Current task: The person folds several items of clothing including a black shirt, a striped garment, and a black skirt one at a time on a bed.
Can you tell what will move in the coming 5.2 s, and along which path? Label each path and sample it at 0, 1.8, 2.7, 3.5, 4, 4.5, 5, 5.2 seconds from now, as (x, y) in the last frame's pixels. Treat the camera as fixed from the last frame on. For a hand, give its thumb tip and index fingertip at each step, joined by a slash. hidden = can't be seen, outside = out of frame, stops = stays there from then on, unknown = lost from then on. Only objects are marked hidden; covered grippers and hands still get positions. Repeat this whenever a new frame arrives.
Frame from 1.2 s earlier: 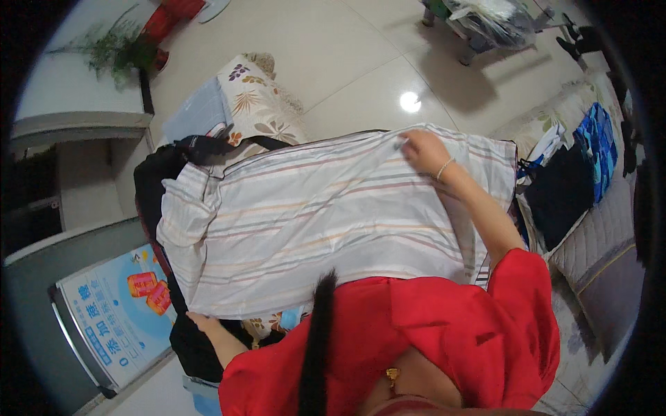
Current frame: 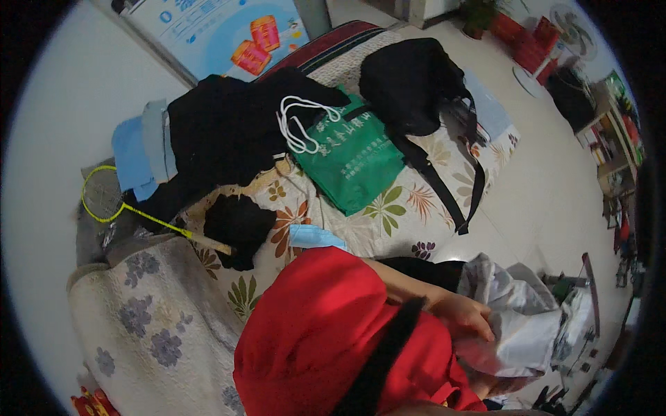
white striped garment: (512, 317) (473, 194) stops
black shirt with cartoon print: (238, 227) (584, 305) (508, 325) (566, 328) (457, 332) (516, 347) (504, 341) (499, 337)
left hand: (487, 344)/(495, 352) (510, 198)/(529, 211) (404, 187)/(405, 180) (496, 108)/(501, 105) (387, 233)/(391, 228) (435, 298)/(444, 286) (408, 284)/(404, 270) (417, 271)/(411, 260)
right hand: (479, 278)/(480, 266) (507, 285)/(524, 273) (475, 400)/(476, 396) outside outside/(403, 413) (445, 307)/(454, 294) (441, 313)/(436, 311) (467, 296)/(479, 285)

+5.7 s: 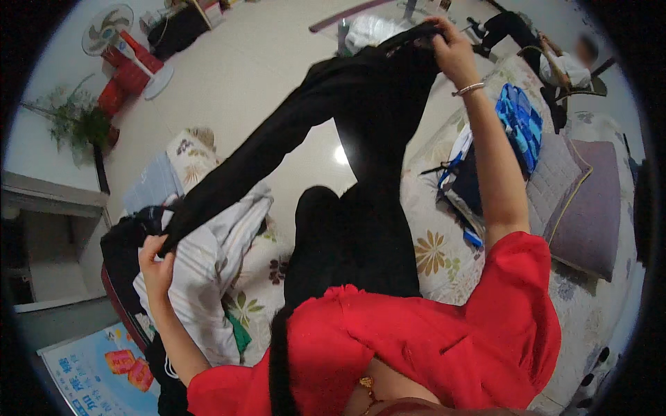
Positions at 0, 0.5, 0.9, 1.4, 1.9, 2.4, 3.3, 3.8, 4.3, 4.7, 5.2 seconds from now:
black shirt with cartoon print: (354, 94) (405, 93) (431, 119) (357, 80) (356, 226) (359, 217) (355, 222) (356, 214) (348, 213) stops
left hand: (172, 247)/(170, 239) (285, 143)/(279, 119) (341, 143)/(345, 130) (154, 173)/(159, 151) (253, 287)/(255, 280) (309, 221)/(304, 215) (287, 175)/(282, 172) (346, 234)/(350, 227) (316, 200)/(312, 192) (306, 208)/(306, 198) (303, 223)/(309, 210)
right hand: (437, 38)/(427, 23) (410, 24)/(393, 6) (476, 41)/(456, 18) (524, 86)/(512, 70) (438, 252)/(428, 250) (344, 249)/(345, 241) (373, 257)/(360, 250) (348, 266)/(343, 259) (340, 245)/(324, 225) (327, 268)/(307, 253) (330, 240)/(315, 220)

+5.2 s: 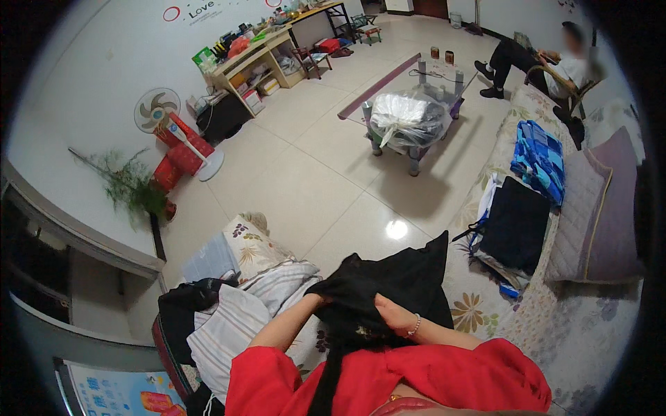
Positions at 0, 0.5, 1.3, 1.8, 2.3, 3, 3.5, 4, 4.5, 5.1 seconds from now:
black shirt with cartoon print: (385, 286) (385, 287) (397, 288) (376, 299) (392, 105) (414, 285) (409, 281) (409, 295) (415, 238) (400, 306)
left hand: (347, 299)/(352, 286) (340, 301)/(343, 283) (351, 332)/(345, 299) (310, 287)/(316, 277) (432, 294)/(437, 282) (357, 339)/(356, 327) (337, 315)/(340, 309) (317, 310)/(320, 302) (298, 234)/(297, 224) (314, 379)/(314, 377)
right hand: (364, 310)/(352, 294) (374, 310)/(364, 292) (349, 329)/(347, 319) (435, 275)/(423, 259) (307, 146)/(284, 144) (398, 338)/(386, 331) (440, 317)/(436, 309) (444, 344)/(435, 334) (508, 216)/(507, 207) (450, 352)/(450, 339)

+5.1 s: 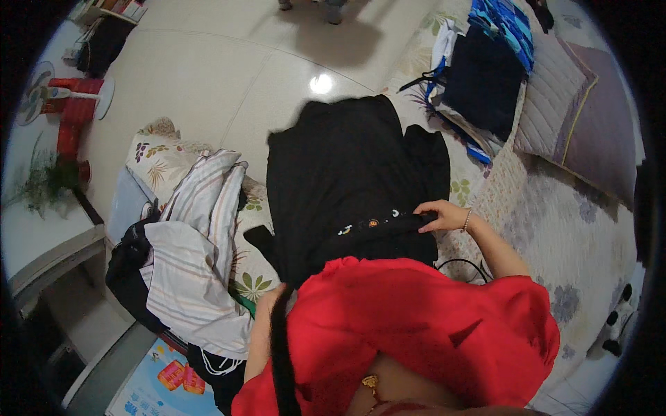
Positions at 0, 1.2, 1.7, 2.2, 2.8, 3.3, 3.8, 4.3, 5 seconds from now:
black shirt with cartoon print: (349, 177) (348, 143) (305, 137) (344, 162) (337, 163) (340, 170) (338, 172) (341, 189) (345, 174)
left hand: (280, 290)/(279, 286) (267, 135)/(266, 141) (204, 133)/(200, 133) (311, 231)/(296, 210) (351, 201)/(346, 181) (371, 219)/(372, 213) (332, 222)/(326, 218) (318, 257)/(316, 255) (315, 239)/(308, 228)
right hand: (423, 230)/(419, 213) (386, 65)/(387, 65) (365, 44)/(366, 43) (420, 169)/(420, 157) (440, 123)/(433, 122) (463, 139)/(460, 138) (395, 207)/(392, 201) (428, 216)/(432, 212) (425, 129)/(421, 136)

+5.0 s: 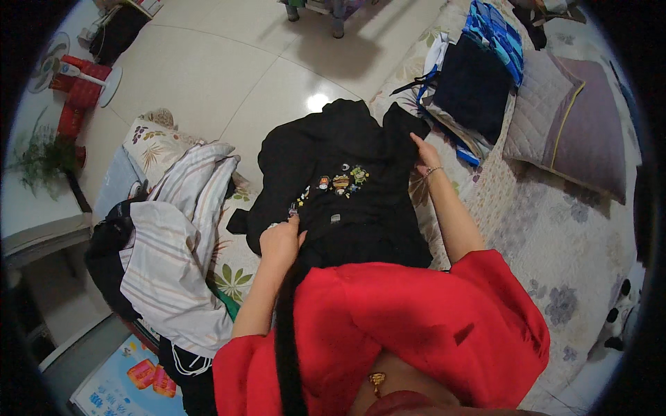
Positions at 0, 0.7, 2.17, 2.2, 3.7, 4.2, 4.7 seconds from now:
black shirt with cartoon print: (333, 172) (313, 182) (324, 169) (323, 169) (322, 147) (310, 125) (335, 178)
left hand: (300, 233)/(293, 221) (285, 248)/(281, 244) (270, 252)/(267, 231) (269, 254)/(264, 232) (247, 170)/(267, 166) (218, 164)/(231, 162) (263, 231)/(272, 242)
right hand: (413, 133)/(408, 141) (388, 150)/(385, 136) (419, 191)/(406, 162) (421, 189)/(407, 160) (365, 104)/(358, 115) (393, 87)/(390, 93) (409, 154)/(404, 152)

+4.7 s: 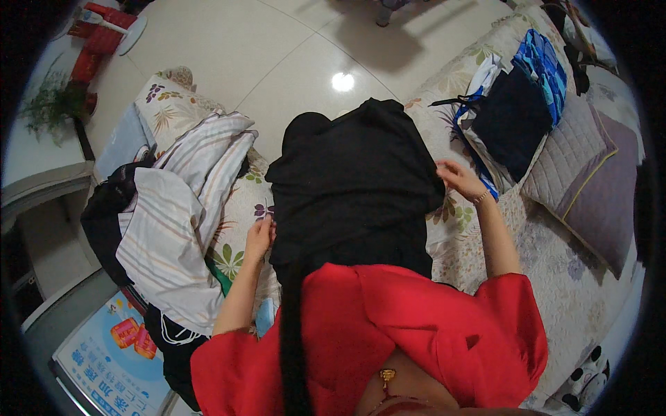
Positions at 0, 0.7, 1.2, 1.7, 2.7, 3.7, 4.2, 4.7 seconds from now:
black shirt with cartoon print: (357, 177) (354, 173) (354, 168) (353, 169) (355, 164) (354, 161) (357, 159) (363, 158)
left hand: (271, 215)/(278, 227) (269, 170)/(261, 168) (288, 209)/(274, 211) (233, 220)/(238, 218) (271, 211)/(272, 211) (267, 122)/(267, 125) (285, 129)/(284, 134) (284, 131)/(281, 124)
right hand: (437, 172)/(432, 168) (409, 119)/(413, 112) (430, 169)/(427, 172) (468, 138)/(458, 137) (451, 173)/(440, 176) (302, 233)/(299, 228) (305, 240)/(300, 236) (307, 228)/(305, 224)

